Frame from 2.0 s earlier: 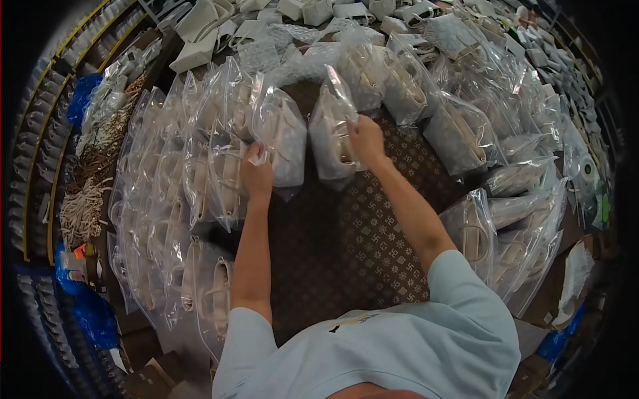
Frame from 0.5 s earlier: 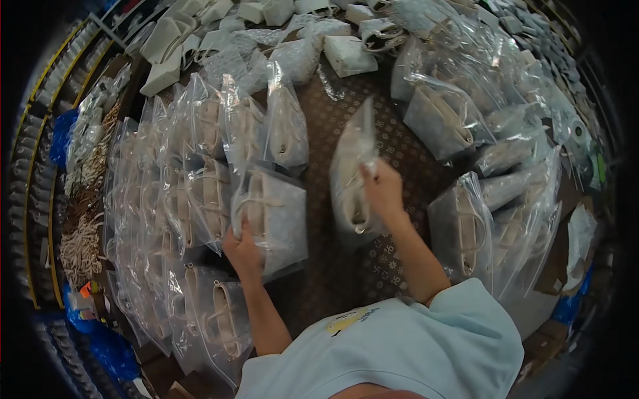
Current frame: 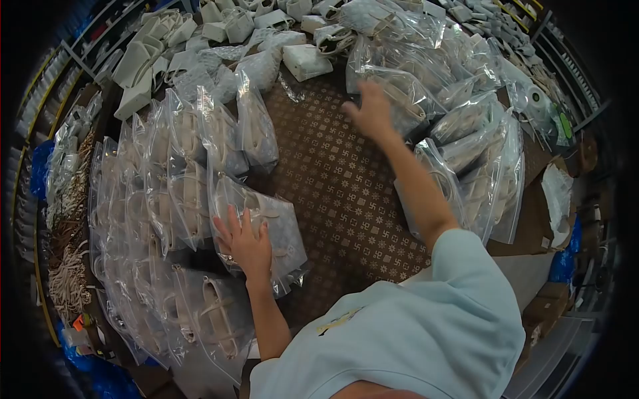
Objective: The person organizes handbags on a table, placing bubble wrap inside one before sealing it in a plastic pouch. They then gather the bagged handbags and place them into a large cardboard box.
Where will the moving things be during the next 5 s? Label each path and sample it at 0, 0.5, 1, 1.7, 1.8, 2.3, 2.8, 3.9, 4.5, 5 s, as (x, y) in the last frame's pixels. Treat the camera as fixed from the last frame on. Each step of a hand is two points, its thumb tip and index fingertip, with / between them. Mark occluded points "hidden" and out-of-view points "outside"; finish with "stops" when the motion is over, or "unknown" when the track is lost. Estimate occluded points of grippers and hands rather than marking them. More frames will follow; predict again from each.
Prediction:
cream handbag in clear pouch: (262, 231) (251, 219) stops
cream handbag in clear pouch: (401, 100) (353, 148) (313, 188) (290, 325) (260, 339) (250, 309) (256, 302) stops
cream handbag in clear pouch: (431, 190) (431, 190) (420, 200) (367, 251) (356, 258) (285, 229) (296, 216) stops
cream handbag in clear pouch: (484, 190) (484, 190) (484, 190) (484, 190) (484, 190) (484, 190) (484, 190) (341, 153) (280, 107) (281, 111)
cream handbag in clear pouch: hidden (504, 191) (504, 191) (504, 191) (504, 191) (504, 191) (504, 191) (404, 177) (314, 106) (314, 106)
left hand: (264, 226)/(243, 212) (378, 197)/(339, 175) (338, 200)/(317, 190) (269, 346)/(265, 342) (243, 352)/(237, 346) (241, 308)/(222, 302) (360, 289)/(340, 270) (338, 175)/(330, 176) (322, 111)/(287, 101) (460, 156)/(456, 150)
right hand: (346, 104)/(361, 80) (354, 154)/(364, 150) (422, 198)/(428, 181) (382, 251)/(379, 242) (368, 251)/(366, 245) (281, 222)/(284, 216) (358, 245)/(360, 216) (423, 165)/(419, 165) (378, 117)/(374, 94) (489, 140)/(495, 145)

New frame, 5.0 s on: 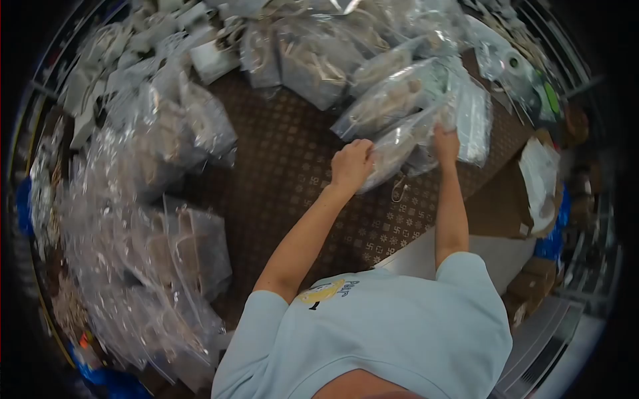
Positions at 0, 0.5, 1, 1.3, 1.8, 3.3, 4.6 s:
cream handbag in clear pouch: (396, 150) (233, 274) (208, 316) (193, 317) (195, 311) (195, 311) hidden
cream handbag in clear pouch: (431, 138) (312, 234) (239, 273) (232, 279) (231, 286) stops
cream handbag in clear pouch: (384, 103) (384, 103) (384, 103) (384, 103) (369, 131) (173, 154) (185, 179)
cream handbag in clear pouch: (382, 68) (382, 68) (382, 68) (382, 68) (382, 68) (227, 176) (219, 158)
left hand: (375, 156)/(370, 149) (229, 309)/(225, 302) (208, 342)/(197, 339) (209, 340)/(187, 336) (324, 239)/(289, 219) (193, 180)/(180, 177) (235, 162)/(216, 144)
right hand: (436, 123)/(448, 127) (330, 237)/(329, 225) (246, 305)/(252, 263) (254, 300)/(247, 262) (378, 125)/(371, 123) (239, 188)/(242, 159) (257, 53)/(265, 49)

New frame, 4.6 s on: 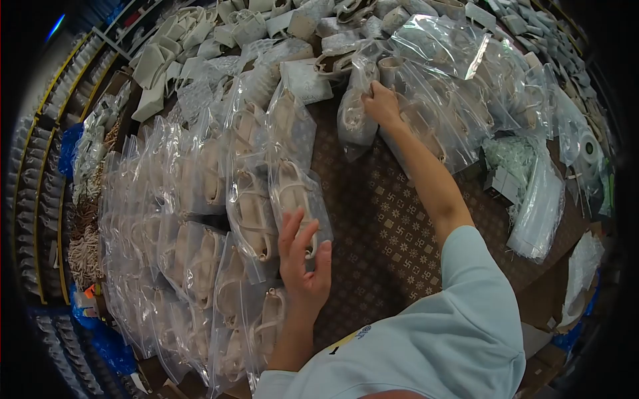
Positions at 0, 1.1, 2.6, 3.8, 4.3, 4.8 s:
cream handbag in clear pouch: (357, 110) (324, 318) (326, 330) stops
cream handbag in clear pouch: (424, 128) (406, 253) (291, 216) stops
cream handbag in clear pouch: hidden hidden (449, 134) (323, 144) (340, 139) (340, 139)
cream handbag in clear pouch: hidden hidden (514, 119) (353, 115) (361, 115) (361, 115)
cream handbag in clear pouch: hidden hidden (437, 44) (437, 44) (437, 38) (431, 149)
left hand: (327, 245)/(311, 220) (304, 350)/(302, 343) (489, 201)/(457, 182) (353, 128)/(326, 117) (399, 105)/(369, 86) (445, 176)/(422, 165)
right hand: (362, 95)/(371, 93) (433, 249)/(425, 235) (454, 173)/(453, 171) (378, 102)/(370, 93) (455, 45)/(447, 47) (468, 184)/(458, 174)

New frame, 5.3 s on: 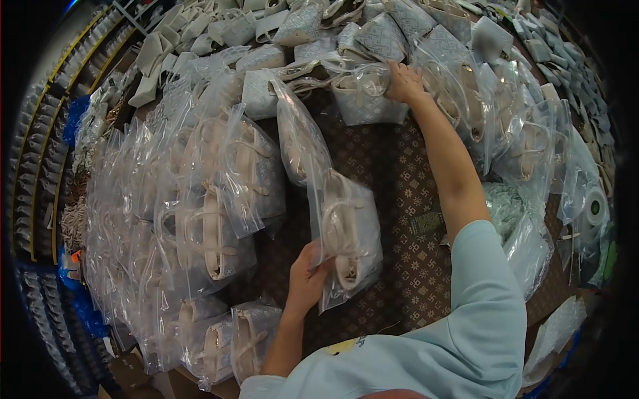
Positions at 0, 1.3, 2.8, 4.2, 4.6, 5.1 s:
cream handbag in clear pouch: (347, 234) (260, 258) (244, 293) (261, 248) (254, 256) (254, 256)
cream handbag in clear pouch: (424, 92) (336, 263) (307, 253) (307, 265) (308, 271) (308, 271)
cream handbag in clear pouch: (426, 107) (426, 107) (426, 107) (426, 107) (426, 107) (403, 141)
left hand: (331, 261)/(330, 248) (252, 284)/(247, 282) (294, 286)/(266, 271) (290, 282)/(274, 279) (293, 290)/(276, 285) (405, 216)/(372, 198)
right hand: (390, 95)/(388, 68) (343, 265)/(349, 262) (339, 267)/(337, 251) (339, 267)/(335, 254) (442, 133)/(474, 112) (413, 170)/(415, 165)

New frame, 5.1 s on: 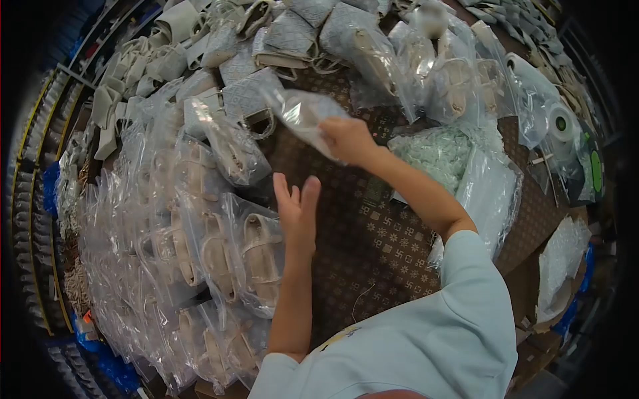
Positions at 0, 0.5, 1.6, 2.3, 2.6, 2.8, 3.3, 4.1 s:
cream handbag in clear pouch: (260, 254) (260, 254) (260, 254) (260, 254) (265, 260) (258, 303) (303, 391) (325, 394)
cream handbag in clear pouch: (310, 118) (301, 152) (268, 145) (268, 145) (268, 145) (268, 145) (268, 145) hidden
cream handbag in clear pouch: (377, 62) (366, 51) (317, 155) (305, 160) (305, 160) (305, 160) (305, 160) hidden
cream handbags in clear pouches: (437, 78) (437, 78) (433, 81) (424, 223) (350, 281) (326, 275) (335, 297) (335, 297)
left hand: (309, 178)/(288, 173) (273, 144)/(277, 150) (312, 137)/(290, 133) (293, 313)/(271, 303) (252, 261)/(235, 253) (243, 304)/(233, 296) (296, 390)/(297, 386) outside/(291, 398)
right hand: (325, 139)/(326, 135) (371, 66)/(382, 62) (460, 66)/(471, 68) (479, 194)/(477, 191) (371, 268)/(374, 260) (328, 286)/(333, 277) (326, 379)/(324, 366) (349, 376)/(343, 374)

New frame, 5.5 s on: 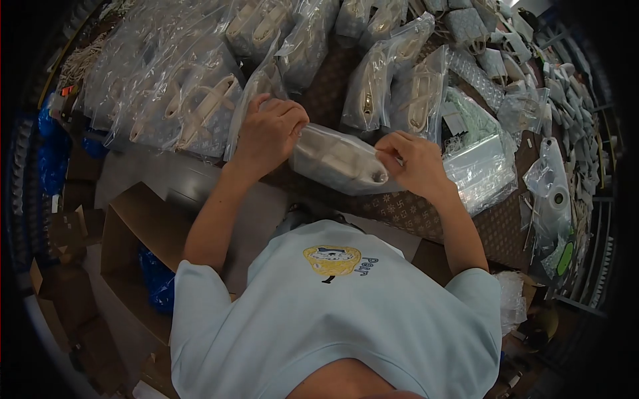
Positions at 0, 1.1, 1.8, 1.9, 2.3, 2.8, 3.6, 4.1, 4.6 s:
left hand: (301, 124)/(302, 122) (333, 153)/(341, 164) (308, 193)/(306, 201) (307, 173)/(301, 175) (331, 157)/(329, 152) (337, 183)/(328, 185) (357, 180)/(353, 175) (357, 181)/(353, 176) (358, 178)/(357, 173)
right hand: (383, 154)/(385, 148) (345, 156)/(357, 157) (358, 99)/(366, 94) (349, 115)/(354, 103) (356, 136)/(355, 128) (386, 181)/(381, 177) (378, 182)/(381, 182) (368, 181)/(365, 189) (372, 178)/(372, 176)

